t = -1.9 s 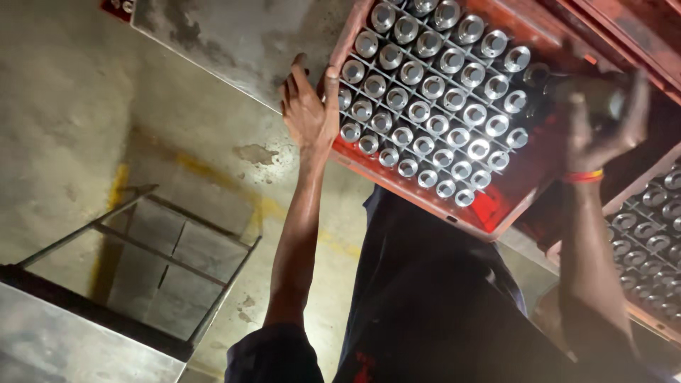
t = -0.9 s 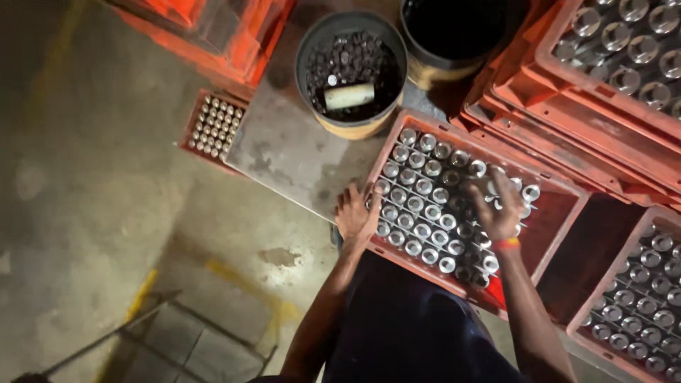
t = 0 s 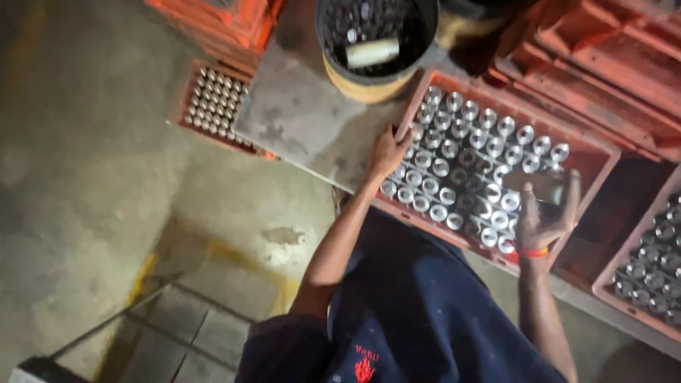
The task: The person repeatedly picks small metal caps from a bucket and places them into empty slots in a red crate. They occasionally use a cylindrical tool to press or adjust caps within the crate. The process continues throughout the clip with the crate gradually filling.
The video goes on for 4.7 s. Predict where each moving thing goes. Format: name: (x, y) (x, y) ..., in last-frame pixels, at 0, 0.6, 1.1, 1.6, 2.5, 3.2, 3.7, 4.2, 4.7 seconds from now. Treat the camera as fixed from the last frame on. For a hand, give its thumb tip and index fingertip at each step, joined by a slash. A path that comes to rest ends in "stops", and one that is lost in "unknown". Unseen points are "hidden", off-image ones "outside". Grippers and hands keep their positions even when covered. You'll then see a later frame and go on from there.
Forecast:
cream cylindrical pressing tool: (535, 185) (485, 212) (463, 235) (454, 228) (458, 192) (468, 157) (485, 134) (513, 118) (526, 115)
left hand: (417, 128)/(401, 129) (398, 159)/(377, 138) (398, 160)/(373, 143) (398, 160)/(375, 142) (407, 160)/(386, 142) (403, 162)/(382, 141) stops
right hand: (524, 189)/(561, 174) (478, 216)/(489, 212) (459, 244)/(469, 226) (448, 239)/(464, 224) (448, 199)/(458, 184) (456, 167)/(474, 143) (475, 138)/(505, 115) (503, 115)/(553, 96) (514, 117)/(556, 94)

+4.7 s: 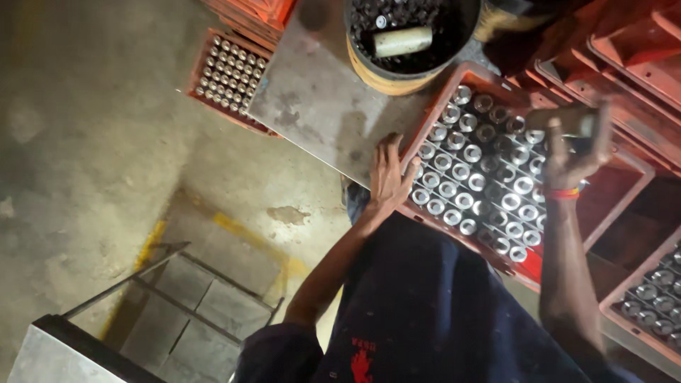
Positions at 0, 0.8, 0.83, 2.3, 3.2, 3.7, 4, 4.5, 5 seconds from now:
cream cylindrical pressing tool: (562, 121) (500, 109) (503, 105) (490, 128) (500, 160) (476, 183) (471, 197) (456, 204) (436, 176)
left hand: (417, 159)/(399, 132) (422, 162)/(406, 135) (422, 162)/(406, 136) (423, 157)/(412, 136) (420, 156)/(411, 139) (411, 151)/(409, 143) (408, 151)/(411, 144) (410, 152)/(409, 145) (396, 147)/(401, 139)
right hand: (548, 122)/(599, 102) (498, 111)/(520, 86) (502, 106)/(523, 84) (475, 132)/(506, 111) (480, 162)/(512, 148) (457, 185)/(492, 170) (455, 199)/(479, 187) (438, 205)/(460, 195) (429, 179)/(453, 160)

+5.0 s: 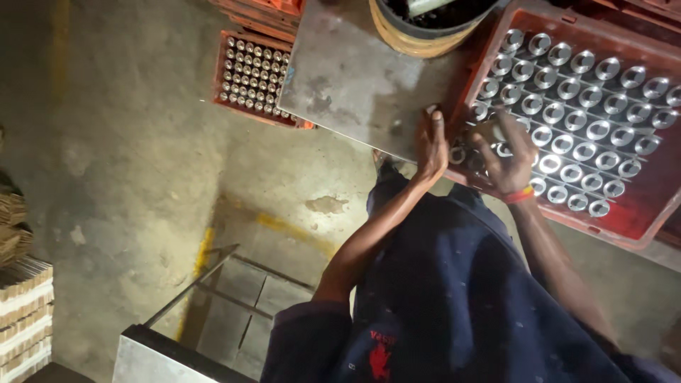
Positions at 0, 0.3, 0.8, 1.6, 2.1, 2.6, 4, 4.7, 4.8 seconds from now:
cream cylindrical pressing tool: (490, 135) (549, 182) (504, 233) (449, 112) (461, 9) outside outside stops
shiny metal cylinder: hidden hidden hidden hidden hidden hidden (661, 89) (617, 95) (617, 98)
shiny metal cylinder: hidden hidden hidden hidden hidden hidden outside (636, 103) (646, 106)
left hand: (437, 112)/(440, 103) (471, 174)/(462, 150) (489, 208)/(484, 216) (430, 107)/(416, 95) (442, 5)/(457, 10) outside (641, 41)/(639, 22) (592, 109)/(598, 89) (592, 107)/(597, 82)
right hand: (481, 140)/(508, 113) (557, 174)/(562, 168) (631, 203)/(641, 194) (612, 167)/(619, 160) (539, 167)/(539, 162) (563, 160)/(561, 149) outside (620, 119)/(646, 99) (627, 107)/(661, 86)

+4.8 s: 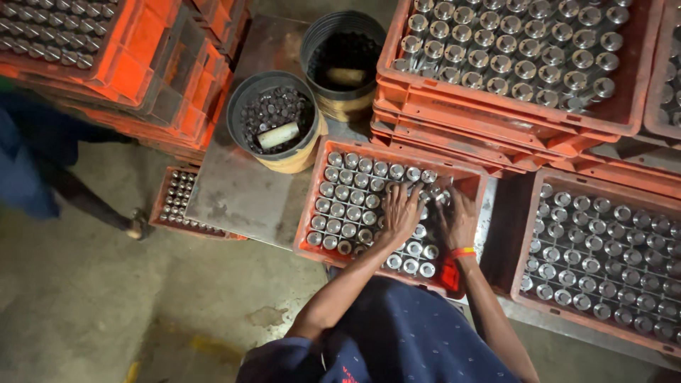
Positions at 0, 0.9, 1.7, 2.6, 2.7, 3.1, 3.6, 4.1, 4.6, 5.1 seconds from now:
shiny metal cylinder: hidden hidden hidden hidden hidden hidden hidden (464, 255) (437, 238) (437, 238)
left hand: (424, 201)/(420, 185) (437, 191)/(422, 180) (423, 220)/(418, 205) (416, 233)/(429, 220) (410, 240)/(426, 224) (423, 239)/(415, 222) (425, 237)/(416, 226) (423, 235)/(420, 227) (412, 258)/(410, 246) (413, 233)/(416, 232)
right hand: (438, 199)/(449, 184) (458, 202)/(463, 193) (443, 225)/(447, 213) (446, 241)/(448, 220) (450, 243)/(453, 223) (443, 234)/(443, 218) (435, 239)/(436, 231) (471, 243)/(463, 245) (438, 264)/(443, 251) (488, 256)/(485, 252)

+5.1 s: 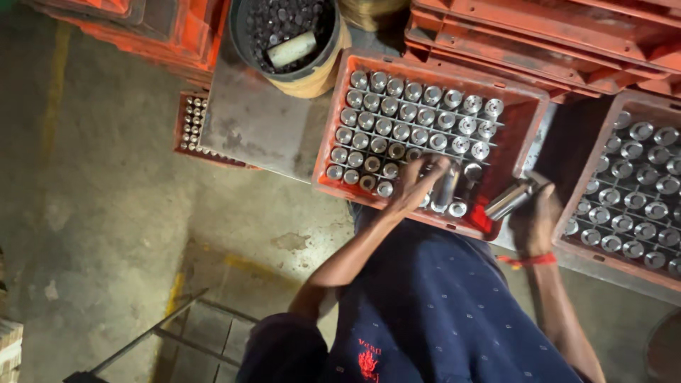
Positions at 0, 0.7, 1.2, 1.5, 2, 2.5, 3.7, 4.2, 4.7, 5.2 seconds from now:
shiny metal cylinder: (510, 200) (467, 197) (471, 189) hidden hidden hidden hidden hidden hidden hidden
shiny metal cylinder: hidden hidden (449, 204) (452, 189) (445, 205) hidden hidden hidden hidden hidden
shiny metal cylinder: hidden hidden (480, 210) (506, 207) (470, 208) hidden hidden hidden hidden hidden
shiny metal cylinder: hidden hidden hidden hidden hidden hidden (451, 122) (476, 133) (453, 116) (449, 120)
left hand: (444, 165)/(448, 164) (433, 209)/(447, 199) (447, 210)/(452, 200) (465, 190)/(466, 183) (439, 179)/(447, 170) (451, 99)/(438, 76) (434, 130)/(432, 115) (439, 120)/(431, 107) (421, 143)/(436, 120) (438, 137)/(429, 128)
right hand: (530, 193)/(526, 188) (472, 214)/(481, 204) (481, 218)/(498, 200) (509, 200)/(502, 191) (480, 198)/(483, 192) (454, 93)/(461, 89) (458, 135)/(466, 123) (496, 121)/(503, 117) (459, 150)/(462, 130) (441, 144)/(449, 140)

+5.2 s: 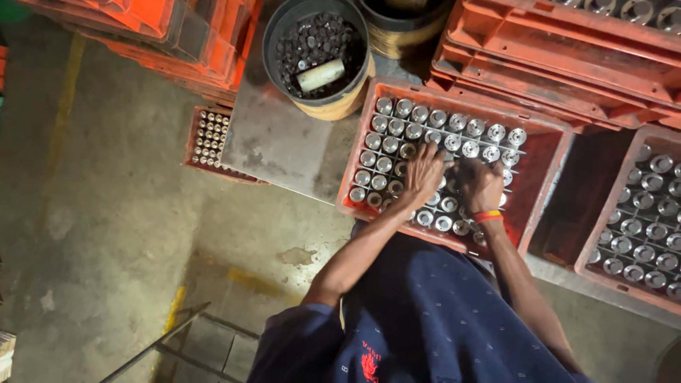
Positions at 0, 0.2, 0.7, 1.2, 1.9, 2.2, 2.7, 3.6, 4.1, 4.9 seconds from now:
shiny metal cylinder: hidden (491, 176) (464, 165) stops
shiny metal cylinder: hidden hidden hidden hidden (442, 178) (432, 192) (441, 183) stops
shiny metal cylinder: hidden hidden hidden hidden (499, 193) (464, 201) (461, 186) stops
shiny metal cylinder: hidden hidden hidden hidden hidden hidden hidden (447, 226) (450, 224) (492, 232)
left hand: (454, 161)/(445, 151) (448, 167)/(440, 157) (425, 188)/(446, 172) (449, 164)/(453, 146) (427, 165)/(429, 162) (432, 203)/(433, 183) (440, 204)/(431, 189) (427, 221)/(442, 210) (433, 210)/(456, 197) (441, 209)/(438, 204)
right hand: (457, 168)/(466, 164) (506, 175)/(512, 167) (467, 200)/(473, 178) (456, 188)/(473, 179) (518, 186)/(522, 178) (459, 210)/(475, 189) (446, 207)/(463, 196) (470, 227)/(477, 214) (457, 226)/(469, 214) (517, 218)/(525, 204)

